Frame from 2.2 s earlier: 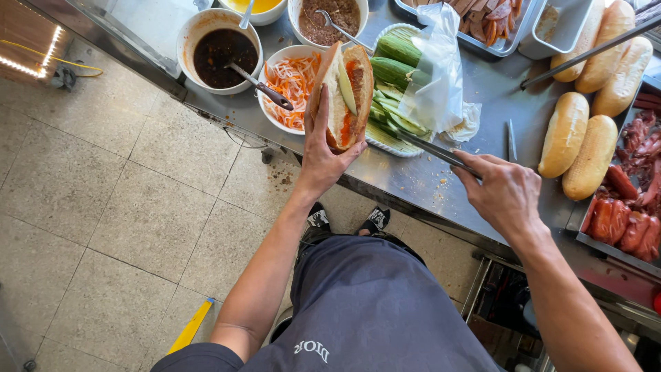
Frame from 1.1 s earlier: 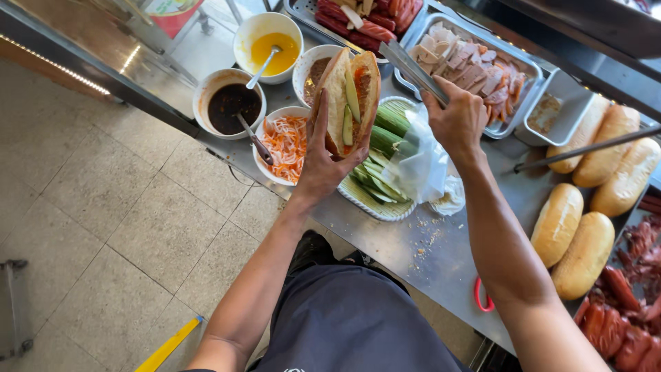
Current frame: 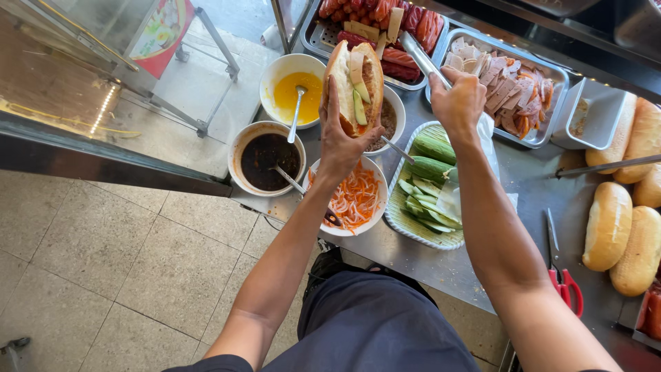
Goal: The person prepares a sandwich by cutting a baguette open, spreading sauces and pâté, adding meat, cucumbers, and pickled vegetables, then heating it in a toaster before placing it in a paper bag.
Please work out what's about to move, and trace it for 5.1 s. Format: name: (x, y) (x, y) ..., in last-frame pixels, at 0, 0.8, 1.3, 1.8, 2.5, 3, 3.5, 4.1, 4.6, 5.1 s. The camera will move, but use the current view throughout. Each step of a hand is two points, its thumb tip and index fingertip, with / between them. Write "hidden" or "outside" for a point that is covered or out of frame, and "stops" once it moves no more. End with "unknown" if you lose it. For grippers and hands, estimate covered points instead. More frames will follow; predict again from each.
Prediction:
filled baguette sandwich: (354, 89) (357, 89) (356, 87) (349, 85) (445, 126) outside outside (656, 250) (319, 243) (280, 225)
metal tongs: (426, 62) (450, 68) (436, 64) (441, 68) (599, 188) outside outside outside (410, 216) (394, 204)
pale pork roll slice: (357, 68) (361, 67) (361, 62) (354, 58) (475, 97) hidden hidden hidden hidden hidden
pinkish ham slice: hidden (418, 32) (362, 91) (355, 89) (455, 127) outside outside hidden hidden hidden
pale pork roll strip: (395, 25) (395, 25) (395, 25) (392, 33) (442, 158) outside outside outside (334, 265) (292, 254)
red grilled meat strip: hidden hidden hidden hidden hidden hidden outside (650, 251) (318, 251) (277, 230)
left hand: (385, 130)/(328, 75) (382, 131)/(336, 73) (381, 135)/(333, 73) (374, 133)/(327, 71) (456, 194)/(423, 111) outside/(655, 216) outside outside/(628, 234) (370, 277)/(294, 248) (323, 259)/(255, 228)
right hand: (433, 74)/(442, 65) (461, 90)/(471, 79) (450, 88)/(459, 74) (459, 90)/(463, 80) (606, 211)/(620, 205) outside outside outside (427, 236)/(433, 210) (413, 224)/(418, 202)

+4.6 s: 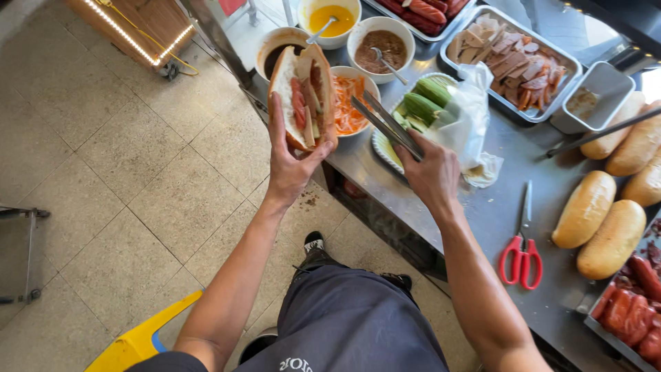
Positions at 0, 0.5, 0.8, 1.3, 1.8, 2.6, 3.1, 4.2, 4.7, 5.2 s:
filled baguette sandwich: (302, 97) (277, 94) (300, 80) (317, 75) (315, 75) (289, 75) (239, 91) (249, 58) (250, 53) (242, 52)
metal tongs: (389, 126) (378, 101) (395, 94) (358, 97) (354, 116) (436, 117) (428, 127) stops
sauce ladle with brown handle: (312, 91) (312, 91) (312, 91) (312, 91) (312, 91) (312, 91) (312, 91) (332, 36) (338, 38) (356, 59)
pale pork roll strip: (309, 128) (279, 120) (301, 105) hidden hidden hidden hidden hidden hidden hidden
red grilled meat strip: (299, 103) (273, 98) (297, 82) (312, 84) (310, 73) (285, 73) (235, 92) hidden hidden (236, 51)
bunch of pickled carrot and radish shreds: hidden (339, 74) (343, 45) (311, 56) (318, 81) (293, 82) (243, 96) (252, 61) (253, 56) (246, 56)
left hand: (336, 148)/(281, 93) (304, 139)/(257, 88) (328, 125)/(280, 67) (342, 132)/(290, 70) (340, 130)/(290, 67) (313, 129)/(264, 69) (267, 135)/(215, 89) (284, 92)/(228, 48) (284, 94)/(224, 38) (278, 102)/(216, 40)
right hand: (399, 149)/(411, 131) (387, 122)/(398, 108) (408, 129)/(424, 106) (368, 128)/(383, 101) (368, 143)/(383, 118) (430, 141)/(453, 141) (332, 122)/(350, 105) (377, 41)/(376, 42) (399, 65)/(399, 66) (407, 121)/(421, 101)

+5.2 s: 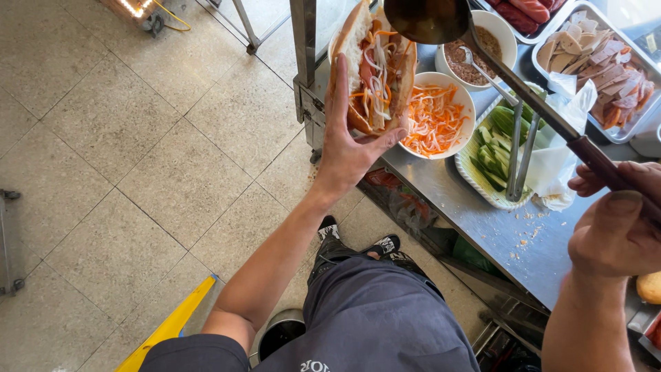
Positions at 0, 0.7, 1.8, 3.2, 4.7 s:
filled baguette sandwich: (374, 70) (325, 120) (332, 102) outside outside
sauce ladle with brown handle: (527, 95) (406, 85) (419, 81) hidden hidden
bunch of pickled carrot and radish shreds: (378, 76) (327, 123) (333, 106) hidden hidden
left hand: (407, 134)/(343, 53) (352, 174)/(298, 113) (354, 155)/(304, 90) outside outside
right hand: (621, 193)/(619, 162) (432, 114)/(437, 102) (467, 120)/(463, 110) outside outside

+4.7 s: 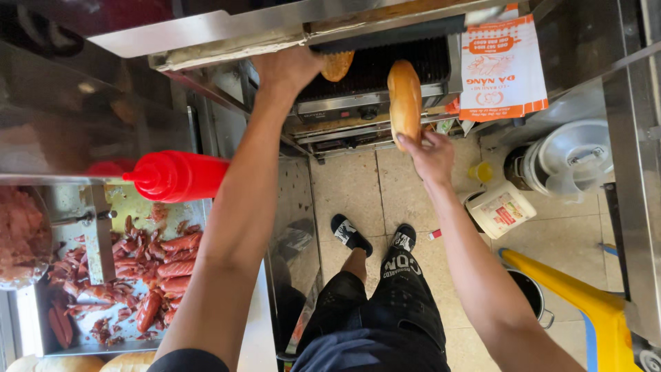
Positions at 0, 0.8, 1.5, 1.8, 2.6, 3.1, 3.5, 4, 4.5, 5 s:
metal tongs: outside outside outside outside outside outside outside outside outside (358, 262)
sandwich press lid: (382, 36) (357, 85) (352, 114) stops
white and orange paper bag: (500, 68) (500, 68) (476, 98) (473, 117) (414, 279) outside outside outside outside (297, 208)
left hand: (322, 59)/(305, 43) (306, 118)/(308, 105) (343, 165)/(324, 126) (379, 185)/(367, 164) (403, 340)/(397, 324) outside outside outside outside (293, 217)/(284, 204)
right hand: (400, 140)/(412, 132) (383, 102)/(388, 106) (492, 136)/(507, 135) (491, 149)/(500, 152) (436, 323)/(429, 304) outside outside outside outside (382, 296)/(373, 284)

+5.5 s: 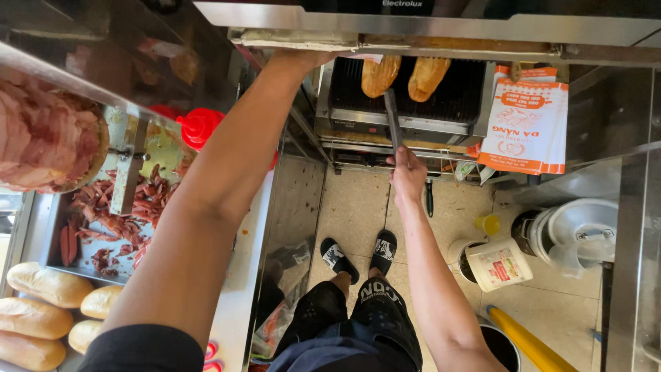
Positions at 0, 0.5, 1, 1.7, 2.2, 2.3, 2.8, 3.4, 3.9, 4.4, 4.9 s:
toasted baguette sandwich: (379, 74) (380, 105) (405, 241) outside outside hidden hidden hidden hidden hidden hidden
metal tongs: (393, 124) (391, 134) (457, 281) outside outside outside outside outside outside stops
sandwich press lid: (398, 50) (398, 81) (408, 133) (356, 160) (356, 160) hidden hidden hidden hidden hidden hidden
white and orange paper bag: (359, 57) (341, 87) (349, 176) outside outside outside outside stops
left hand: (346, 36)/(342, 21) (331, 82)/(328, 75) (344, 185)/(338, 178) outside outside outside outside outside outside outside outside
right hand: (399, 149)/(396, 146) (400, 164)/(402, 156) (495, 311)/(482, 292) outside outside outside (134, 367)/(131, 345) outside outside outside outside

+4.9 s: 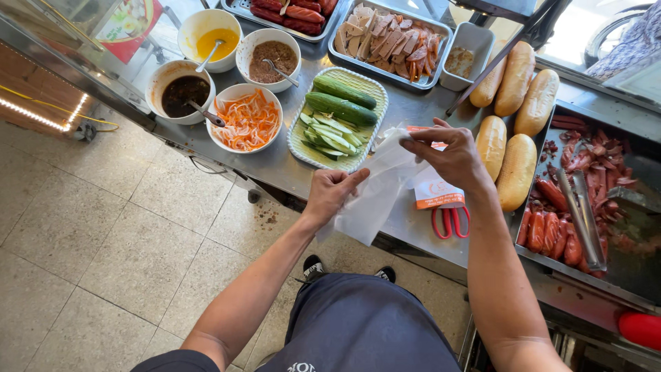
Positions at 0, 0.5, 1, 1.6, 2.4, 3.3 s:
clear plastic bag: (376, 188) (376, 180) (359, 191) (348, 186) (349, 155) (361, 115)
left hand: (366, 176)/(362, 189) (357, 186)/(355, 193) (363, 178)/(358, 189) (361, 175)/(363, 174) (290, 132)/(293, 139) (338, 117)/(340, 102)
right hand: (411, 140)/(410, 134) (398, 139)/(397, 133) (390, 152)/(391, 143) (367, 181)/(377, 180) (414, 155)/(430, 139) (458, 180)/(450, 183)

